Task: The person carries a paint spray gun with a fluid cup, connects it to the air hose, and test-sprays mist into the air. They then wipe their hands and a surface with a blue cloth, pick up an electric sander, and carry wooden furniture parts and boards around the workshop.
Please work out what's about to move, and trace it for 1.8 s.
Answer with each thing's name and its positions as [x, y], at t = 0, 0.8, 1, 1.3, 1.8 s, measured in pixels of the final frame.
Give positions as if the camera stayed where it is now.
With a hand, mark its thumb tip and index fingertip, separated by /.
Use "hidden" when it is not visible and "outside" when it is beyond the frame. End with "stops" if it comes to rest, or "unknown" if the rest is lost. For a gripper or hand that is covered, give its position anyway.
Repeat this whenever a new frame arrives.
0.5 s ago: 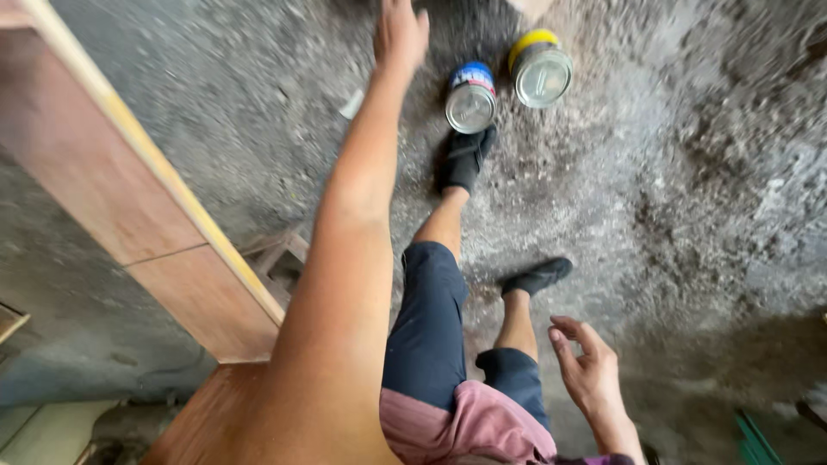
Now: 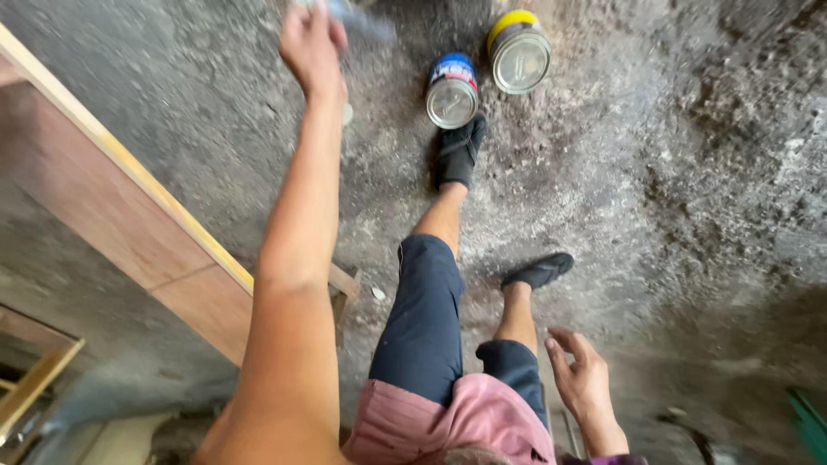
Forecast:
small metal putty knife: [351, 18] [451, 101] [451, 101] hidden hidden
left hand: outside/[334, 10] [504, 183]/[495, 203] [641, 337]/[647, 317] outside outside
right hand: [548, 339]/[552, 326] [549, 383]/[553, 369] [606, 434]/[626, 420] outside outside

